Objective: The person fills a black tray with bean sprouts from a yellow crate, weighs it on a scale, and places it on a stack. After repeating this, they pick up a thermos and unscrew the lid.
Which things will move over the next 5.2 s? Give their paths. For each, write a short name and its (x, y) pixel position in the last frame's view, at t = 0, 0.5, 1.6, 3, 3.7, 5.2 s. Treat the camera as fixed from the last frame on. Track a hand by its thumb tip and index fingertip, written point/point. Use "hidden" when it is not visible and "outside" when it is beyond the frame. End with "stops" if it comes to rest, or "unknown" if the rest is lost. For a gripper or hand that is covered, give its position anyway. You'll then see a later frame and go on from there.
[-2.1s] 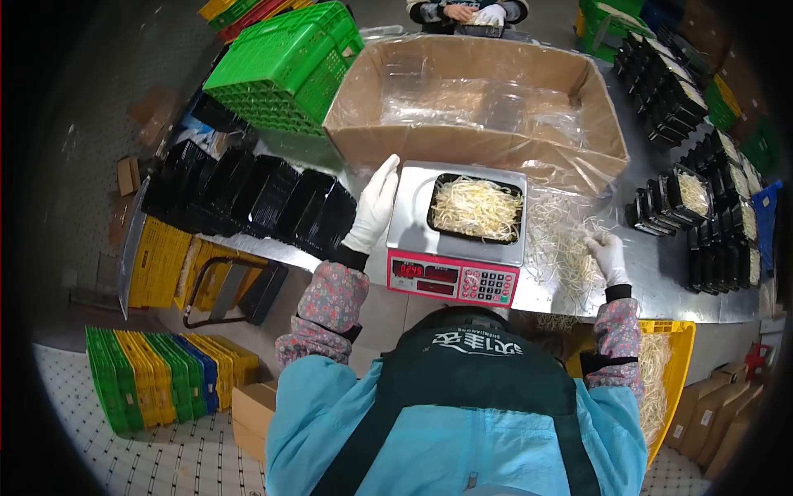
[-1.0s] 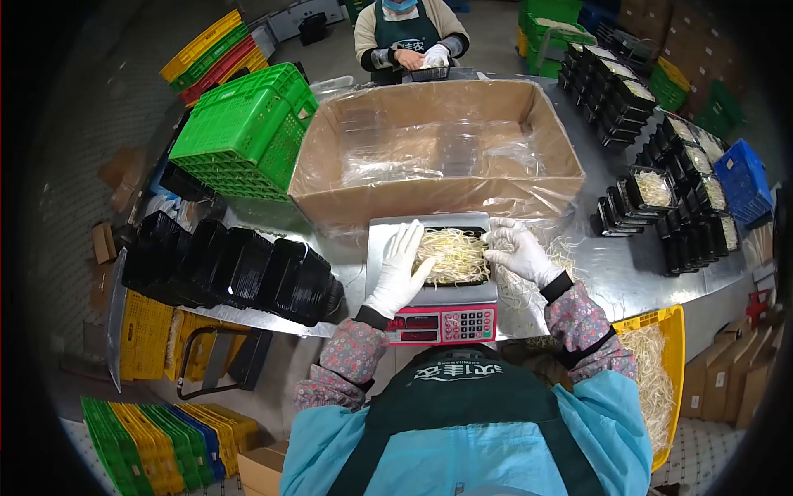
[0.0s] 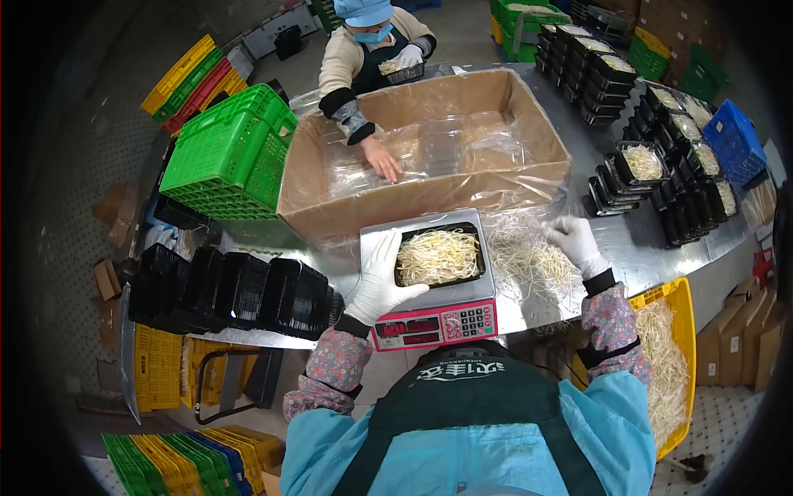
clear plastic lid: hidden hidden hidden (404, 164) (427, 250) (436, 250)
left hand: (420, 287)/(399, 232) (446, 273)/(434, 233) (458, 273)/(439, 228) (326, 318)/(319, 303) (397, 267)/(400, 253) (399, 270)/(402, 276)
right hand: (546, 237)/(547, 233) (445, 248)/(445, 240) (444, 224)/(448, 183) (398, 163)/(392, 162) (467, 244)/(460, 233) (474, 258)/(484, 264)

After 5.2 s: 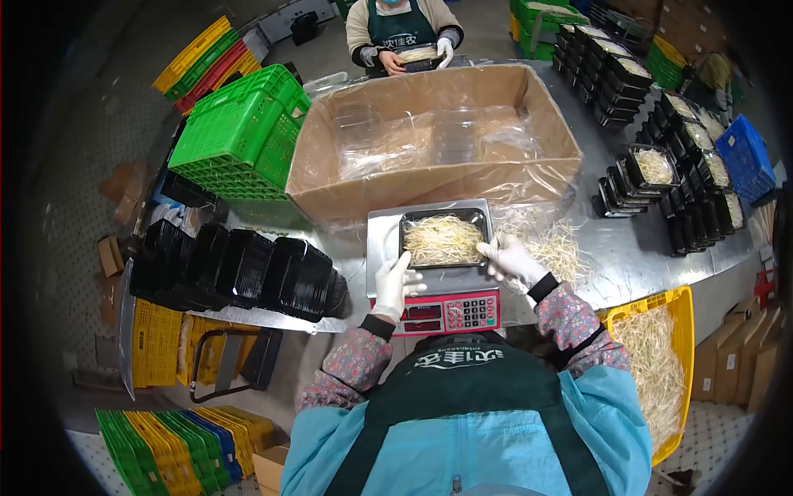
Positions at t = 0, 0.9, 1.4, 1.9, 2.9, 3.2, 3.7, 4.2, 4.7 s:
black tray of bean sprouts: (444, 239) (444, 237) (447, 240) (561, 249) (662, 150) stops
clear plastic lid: (444, 237) (444, 236) (447, 239) (561, 248) (662, 149) stops
black plastic tray: hidden hidden hidden hidden hidden (307, 271) (285, 264) (561, 251) (563, 235)
left hand: (405, 255)/(408, 261) (422, 250)/(441, 271) (410, 256)/(416, 265) (420, 235)/(406, 209) (407, 245)/(402, 227) (324, 277)/(307, 263) (293, 262)/(287, 268) (555, 276)/(564, 276) (607, 294)/(615, 274)
right hand: (481, 247)/(491, 254) (456, 214)/(464, 194) (465, 218)/(470, 221) (591, 247)/(592, 252) (670, 164)/(661, 177) (641, 196)/(633, 202) (539, 222)/(539, 227) (539, 326)/(541, 321) (652, 412)/(670, 422)

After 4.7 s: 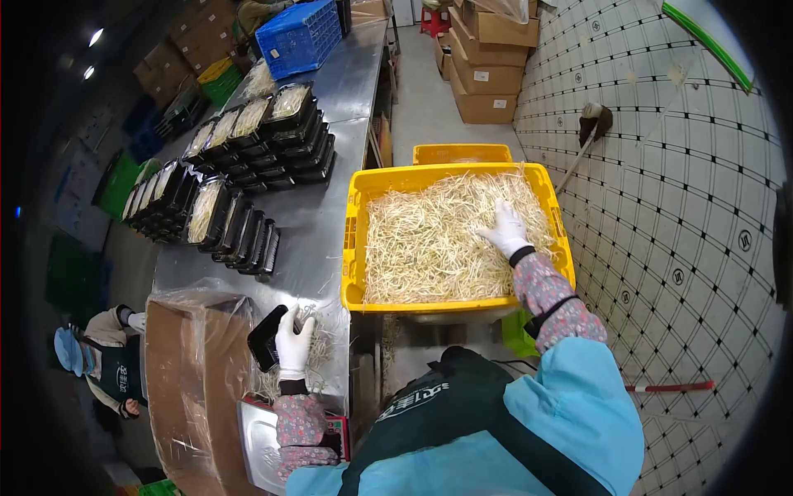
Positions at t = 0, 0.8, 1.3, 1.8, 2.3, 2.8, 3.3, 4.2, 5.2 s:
handful of bean sprouts: hidden hidden hidden hidden (416, 256) (418, 258) (418, 256) (431, 249) (419, 245)
left hand: (311, 322)/(296, 307) (353, 274)/(351, 263) (371, 233)/(363, 214) (404, 276)/(408, 259) (412, 277)/(404, 244) (402, 275)/(399, 239) (399, 276)/(397, 260) (419, 272)/(418, 220) (406, 276)/(392, 242)
right hand: (477, 232)/(498, 198) (482, 224)/(487, 189) (441, 211)/(429, 165) (449, 272)/(435, 254) (427, 271)/(427, 236) (446, 267)/(428, 230) (442, 255)/(427, 239) (452, 267)/(442, 218) (443, 252)/(437, 217)

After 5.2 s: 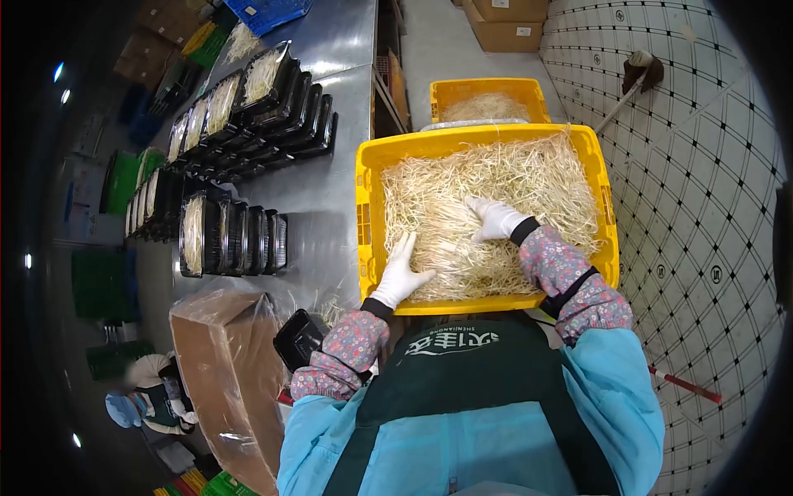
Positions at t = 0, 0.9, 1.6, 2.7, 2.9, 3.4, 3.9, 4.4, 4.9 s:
black plastic tray: (300, 340) (300, 340) (301, 339) (297, 435) (302, 453) (297, 444) (297, 441) stops
handful of bean sprouts: (446, 233) (448, 222) (456, 222) (301, 411) (309, 427) (301, 423) stops
left hand: (432, 273)/(414, 232) (285, 306)/(269, 295) (288, 358)/(289, 358) (290, 450)/(277, 439) (295, 464)/(275, 469) (296, 455)/(280, 451) (296, 453)/(281, 450) (286, 486)/(272, 484) (291, 453)/(279, 450)
right hand: (474, 241)/(467, 194) (460, 253)/(455, 192) (474, 250)/(461, 206) (299, 437)/(277, 437) (306, 449)/(293, 450) (302, 433)/(278, 425) (271, 419)/(267, 412) (306, 372)/(277, 355) (291, 432)/(286, 429)

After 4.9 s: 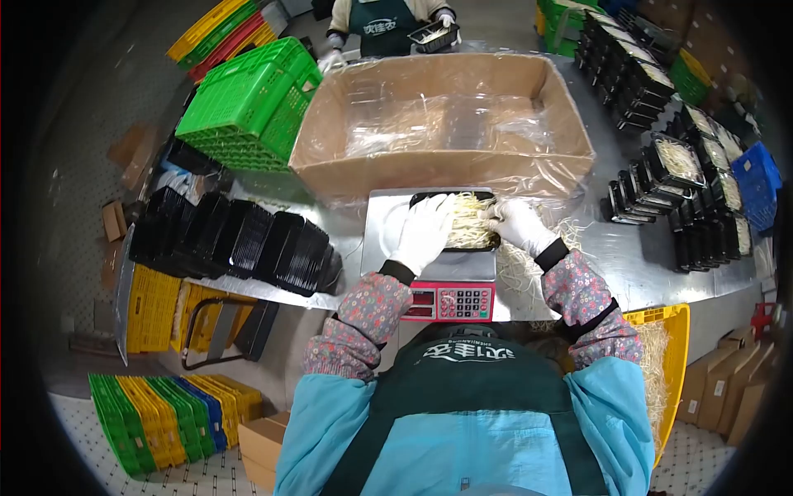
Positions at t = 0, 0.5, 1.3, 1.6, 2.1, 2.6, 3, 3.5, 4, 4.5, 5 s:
left hand: (450, 217)/(452, 199) (426, 203)/(424, 181) (459, 232)/(461, 201) (464, 239)/(460, 198) (452, 216)/(460, 196) (402, 196)/(410, 178) (387, 213)/(375, 188) (459, 223)/(460, 205) (466, 219)/(454, 182) (355, 250)/(352, 239) (333, 286)/(330, 276)
right hand: (486, 224)/(484, 215) (498, 185)/(492, 179) (442, 228)/(464, 194) (469, 235)/(479, 192) (544, 249)/(550, 242) (477, 198)/(473, 186) (496, 205)/(491, 172) (441, 221)/(467, 190) (502, 138)/(518, 109) (499, 150)/(504, 144) (384, 151)/(387, 139)

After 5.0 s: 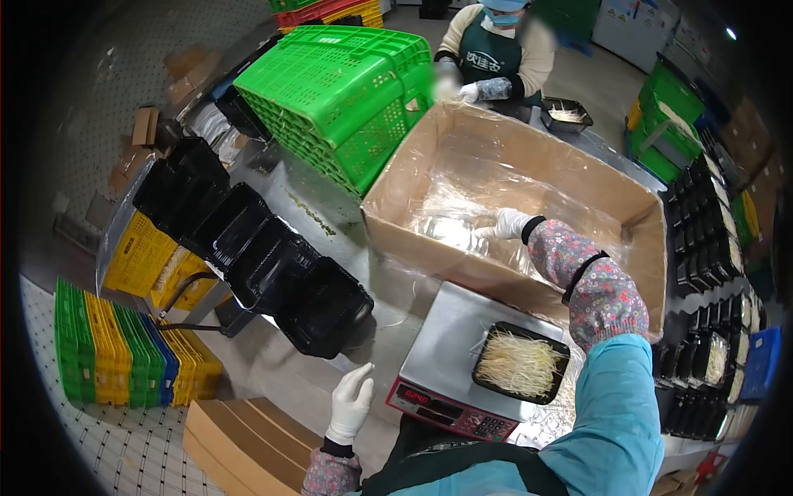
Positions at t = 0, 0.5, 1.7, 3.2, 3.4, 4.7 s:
clear plastic lid: hidden hidden (620, 285) (596, 256) (602, 262) (649, 301)
left hand: (370, 382)/(369, 368) (346, 383)/(344, 372) (436, 400)/(442, 386) (350, 395)/(351, 382) (339, 394)/(340, 384) (438, 450)/(434, 423)
right hand: (476, 237)/(479, 216) (443, 238)/(446, 216) (641, 317)/(638, 305) (613, 261)/(624, 231) (612, 275)/(621, 242) (672, 318)/(672, 308)

